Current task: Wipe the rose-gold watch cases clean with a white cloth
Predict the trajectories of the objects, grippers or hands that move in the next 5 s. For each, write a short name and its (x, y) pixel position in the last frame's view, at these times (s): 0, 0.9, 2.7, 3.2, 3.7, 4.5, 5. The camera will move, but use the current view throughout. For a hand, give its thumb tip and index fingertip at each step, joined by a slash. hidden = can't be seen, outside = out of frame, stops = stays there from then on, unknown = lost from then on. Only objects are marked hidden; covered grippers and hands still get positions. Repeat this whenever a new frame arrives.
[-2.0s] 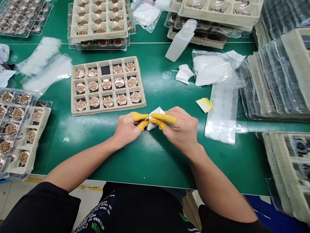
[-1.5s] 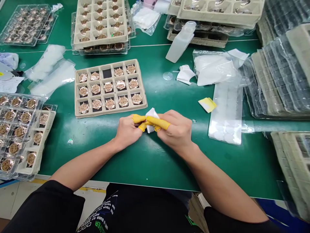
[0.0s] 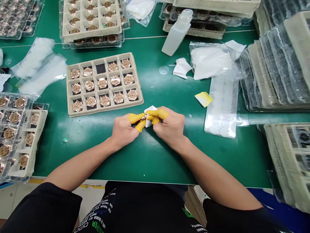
white cloth: (150, 115) (150, 111) (164, 108) (166, 106) (160, 112) (154, 111) (152, 114)
rose-gold watch case: (144, 117) (141, 114) (139, 107) (97, 65) (100, 71) stops
rose-gold watch case: (88, 71) (88, 71) (88, 71) hidden hidden (146, 114) (145, 113)
left hand: (144, 121)/(148, 117) (151, 121)/(147, 116) (145, 113)/(139, 108) (101, 60)/(93, 57) unknown
right hand: (155, 115)/(147, 115) (148, 114)/(146, 113) (167, 104)/(165, 108) (173, 102)/(169, 100) (172, 112)/(161, 107) (158, 116)/(148, 112) (153, 113)/(148, 109)

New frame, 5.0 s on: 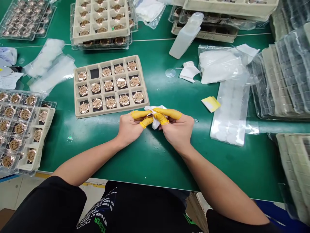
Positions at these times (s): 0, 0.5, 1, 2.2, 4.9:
white cloth: (156, 116) (154, 114) (163, 110) (157, 117) (169, 106)
rose-gold watch case: (149, 115) (151, 116) (146, 107) (148, 114) hidden
left hand: (154, 120)/(153, 113) (153, 119)/(151, 113) (152, 112)/(146, 107) (156, 118)/(150, 112) unknown
right hand: (157, 115)/(153, 112) (158, 114)/(154, 110) (163, 111)/(159, 107) (156, 113)/(156, 108) (174, 106)/(173, 98)

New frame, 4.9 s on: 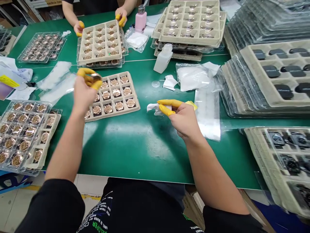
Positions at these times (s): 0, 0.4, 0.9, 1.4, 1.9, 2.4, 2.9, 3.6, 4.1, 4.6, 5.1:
white cloth: (155, 108) (151, 114) (145, 113) (145, 112) (148, 111) (148, 112) (148, 113) (149, 118) (148, 114) (145, 119) (144, 111)
rose-gold watch case: hidden (138, 114) (136, 121) (136, 120) (138, 115) (139, 115) (133, 107) (140, 115) (135, 110) (135, 113) (135, 113)
right hand: (158, 108)/(157, 102) (151, 112)/(149, 107) (151, 120)/(142, 117) (148, 120)/(144, 118) (149, 118)/(143, 114) (152, 117)/(144, 113) (151, 113)/(150, 110) (153, 115)/(147, 115) (147, 111)/(151, 109) (142, 115)/(142, 115) (143, 116)/(141, 114)

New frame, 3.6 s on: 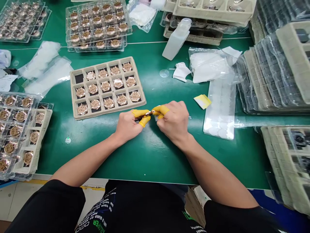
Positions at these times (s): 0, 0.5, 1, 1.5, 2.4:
white cloth: (156, 115) (156, 111) (152, 116) (151, 107) (158, 116)
rose-gold watch case: (149, 113) (145, 107) (146, 111) (145, 110) (144, 103)
left hand: (149, 119)/(151, 113) (148, 112)/(145, 108) (156, 119)/(148, 113) (150, 117)/(148, 112) (147, 108)/(144, 103)
right hand: (160, 112)/(154, 111) (156, 107)/(159, 104) (149, 112)/(148, 111) (150, 113)/(147, 110) (160, 111)/(156, 109)

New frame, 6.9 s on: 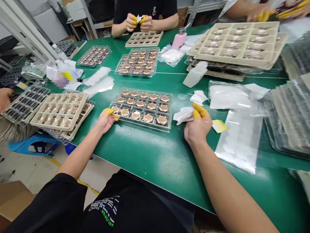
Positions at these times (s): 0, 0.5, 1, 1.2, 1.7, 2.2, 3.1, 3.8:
white cloth: (184, 115) (198, 108) (230, 68) (202, 60) (199, 63) (171, 122) (168, 120) (165, 119)
clear plastic tray of watch cases: (141, 109) (141, 105) (139, 94) stops
rose-gold watch case: (162, 120) (156, 126) (156, 118) (156, 116) (150, 110) (159, 117) (161, 120) (160, 123)
rose-gold watch case: (148, 118) hidden hidden hidden hidden (145, 107) stops
left hand: (114, 109)/(112, 109) (157, 126)/(157, 124) (157, 119)/(155, 114) (156, 116)/(156, 110) (154, 111)/(152, 109) (160, 120)/(162, 117) (159, 123)/(161, 119) (159, 124)/(162, 123)
right hand: (190, 111)/(193, 106) (200, 109)/(207, 107) (238, 60)/(233, 65) (204, 65)/(206, 70) (202, 64)/(204, 67) (177, 116)/(178, 113) (174, 125)/(164, 120) (170, 125)/(160, 120)

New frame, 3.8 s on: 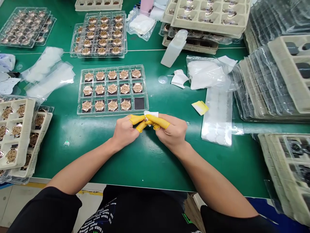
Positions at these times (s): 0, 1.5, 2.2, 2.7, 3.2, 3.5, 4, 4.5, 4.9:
white cloth: (152, 116) (151, 116) (150, 126) (154, 116) (153, 117) (176, 97) (170, 108) (169, 108) (168, 109)
rose-gold watch case: (147, 121) (146, 120) (146, 118) (147, 114) (145, 118) (141, 103) (140, 97) (139, 104) (139, 104)
left hand: (146, 123)/(149, 121) (146, 122)/(148, 119) (147, 119)/(147, 115) (152, 124)/(146, 114) (154, 126)/(149, 116) (142, 108)/(143, 98) (137, 97)/(137, 88) (130, 99)/(124, 95) (134, 108)/(130, 100)
right hand: (159, 121)/(146, 118) (157, 120)/(146, 118) (153, 118)/(154, 122) (154, 118)/(150, 116) (158, 108)/(156, 117) (186, 97)/(180, 94) (175, 102)/(177, 96) (174, 102)/(175, 96) (170, 107)/(170, 101)

